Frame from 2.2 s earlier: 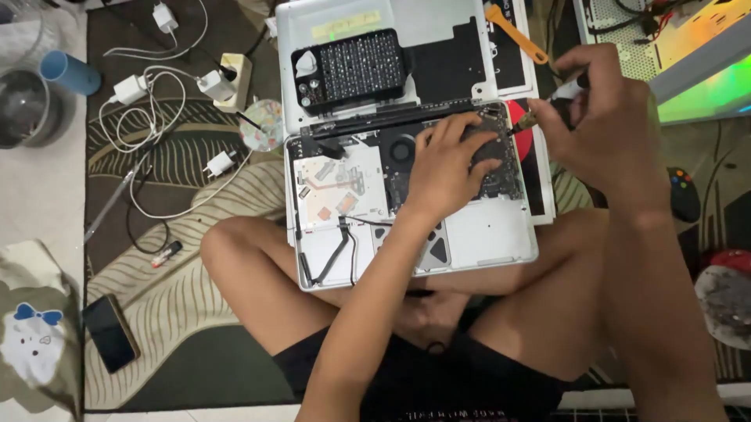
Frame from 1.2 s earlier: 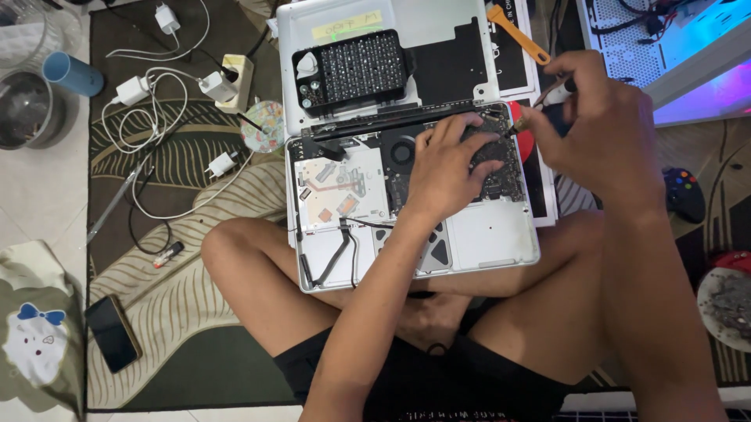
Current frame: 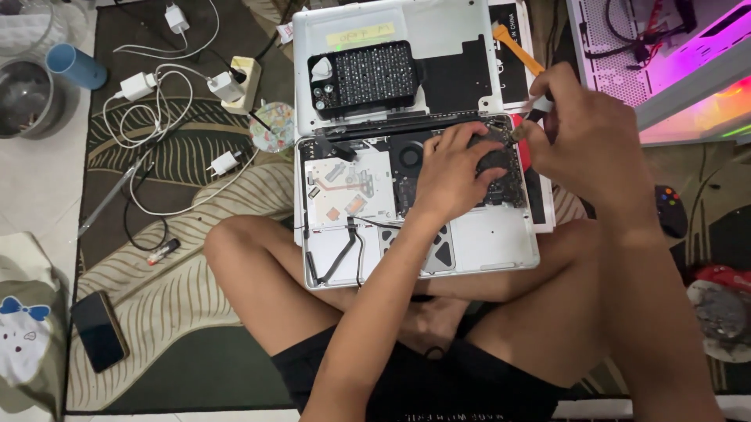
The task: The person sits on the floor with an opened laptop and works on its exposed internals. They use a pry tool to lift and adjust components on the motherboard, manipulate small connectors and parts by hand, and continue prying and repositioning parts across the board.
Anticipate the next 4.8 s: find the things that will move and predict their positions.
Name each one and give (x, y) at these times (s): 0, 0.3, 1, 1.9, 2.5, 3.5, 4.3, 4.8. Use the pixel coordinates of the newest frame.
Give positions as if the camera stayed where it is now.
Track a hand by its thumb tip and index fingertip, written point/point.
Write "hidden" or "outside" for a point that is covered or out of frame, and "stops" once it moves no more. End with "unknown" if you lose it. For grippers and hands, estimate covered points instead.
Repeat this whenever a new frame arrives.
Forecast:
precision screwdriver with yellow band: (533, 117) (530, 114) (526, 118) (525, 115) (529, 112) (528, 109) (561, 114) (645, 137)
right hand: (534, 124)/(541, 94) (527, 129)/(534, 87) (531, 125)/(542, 99) (526, 132)/(531, 96) (528, 126)/(545, 87) (530, 118)/(545, 81) (555, 114)/(598, 78) (677, 122)/(685, 125)

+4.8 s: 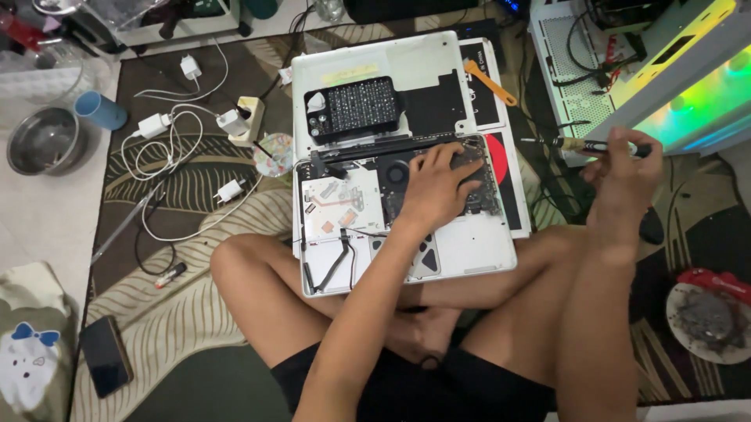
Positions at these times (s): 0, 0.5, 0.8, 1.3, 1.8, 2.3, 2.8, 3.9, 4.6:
precision screwdriver with yellow band: (590, 145) (578, 149) (549, 169) (479, 228) (464, 236) stops
thin black cable: (349, 234) (349, 234) (349, 234) (366, 238) (368, 240) (370, 240) (356, 234) (361, 235) (354, 231)
left hand: (474, 182)/(478, 164) (413, 189)/(412, 174) (365, 219)/(367, 208) (373, 250)/(371, 228) (375, 251)/(370, 236) (377, 250)/(372, 239) (351, 245)/(361, 217) (359, 242)/(363, 221) (346, 244)/(357, 216)
right hand: (619, 134)/(626, 137) (604, 146)/(607, 143) (586, 153)/(582, 159) (517, 225)/(513, 215) (487, 235)/(489, 225) (393, 248)/(395, 223) (402, 249)/(404, 225) (398, 249)/(401, 225) (395, 245)/(402, 221)

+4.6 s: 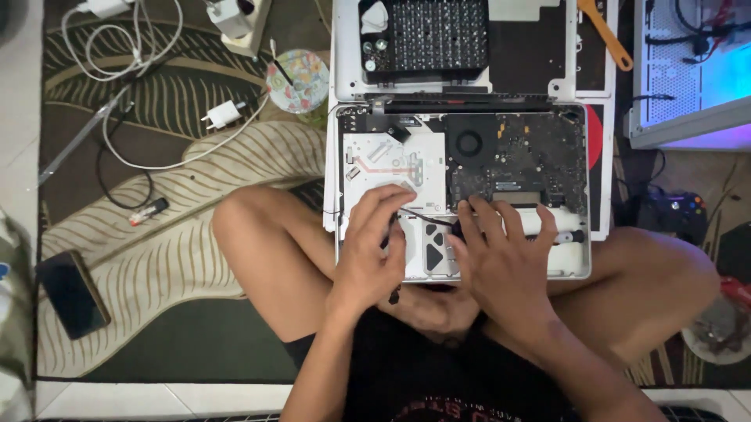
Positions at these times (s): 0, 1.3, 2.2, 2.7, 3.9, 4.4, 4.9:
thin black cable: (406, 212) (407, 205) (407, 199) (407, 202) (395, 192) stops
left hand: (396, 228)/(418, 198) (426, 207)/(425, 203) (421, 199)/(423, 198) (417, 184)/(414, 180) (454, 186)/(454, 178) (444, 201)/(447, 190) (442, 202)/(448, 183)
right hand: (450, 232)/(462, 203) (456, 219)/(458, 193) (452, 215)/(453, 191) (447, 218)/(451, 195) (452, 217)/(459, 195) (468, 217)/(471, 202) (577, 126)/(574, 107)

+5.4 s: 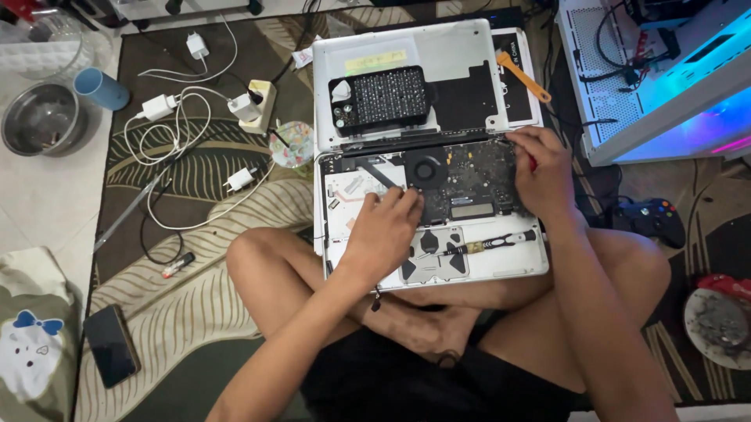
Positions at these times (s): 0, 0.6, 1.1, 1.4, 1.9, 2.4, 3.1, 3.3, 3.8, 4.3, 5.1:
left hand: (403, 233)/(420, 202) (408, 230)/(423, 204) (477, 140)/(487, 131) (492, 135)/(501, 126) (496, 130)/(503, 124) (495, 134)/(503, 124) (498, 139)/(504, 128) (498, 138)/(505, 130) (495, 135)/(502, 130) (494, 136)/(500, 133) (495, 141)/(499, 138)
right hand: (519, 151)/(504, 139) (507, 144)/(513, 134) (509, 137)/(514, 127) (512, 137)/(512, 127) (516, 136)/(514, 126) (514, 141)/(515, 126) (511, 135)/(514, 134) (510, 137)/(513, 136) (509, 136)/(512, 135) (508, 140)/(512, 138) (510, 145)/(514, 143)

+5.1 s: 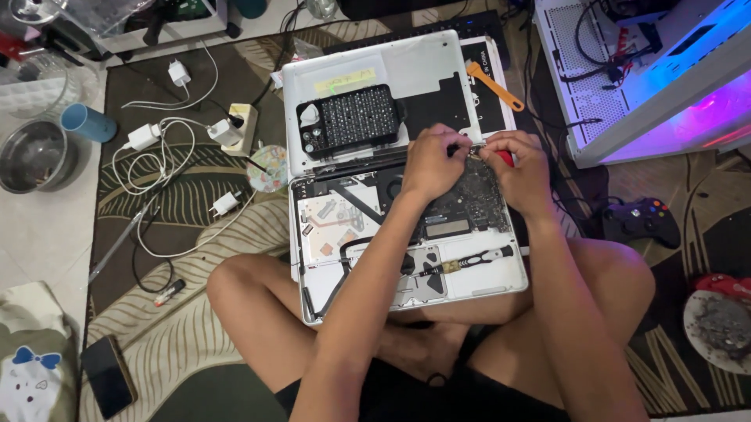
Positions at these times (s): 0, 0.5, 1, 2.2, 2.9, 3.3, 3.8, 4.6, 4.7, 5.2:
left hand: (465, 153)/(470, 150) (467, 157)/(472, 154) (466, 159)/(469, 165) stops
right hand: (481, 157)/(484, 155) (483, 155)/(487, 155) (481, 162)/(485, 160) (482, 162)/(484, 164) (484, 161)/(486, 165) stops

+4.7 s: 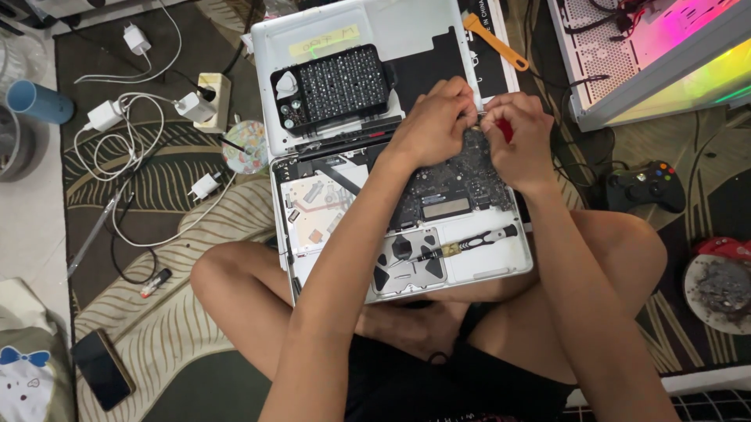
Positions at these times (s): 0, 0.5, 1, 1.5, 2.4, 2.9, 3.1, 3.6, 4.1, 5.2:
left hand: (469, 126)/(461, 130) (455, 126)/(464, 130) (452, 129)/(460, 132) (458, 127)/(463, 130) (456, 132)/(463, 130) (457, 133)/(462, 133) (454, 135)/(462, 136) stops
right hand: (483, 125)/(486, 131) (489, 127)/(487, 131) (488, 128)/(487, 134) (487, 128)/(486, 133) (489, 134)/(488, 134) (490, 139)/(487, 139) stops

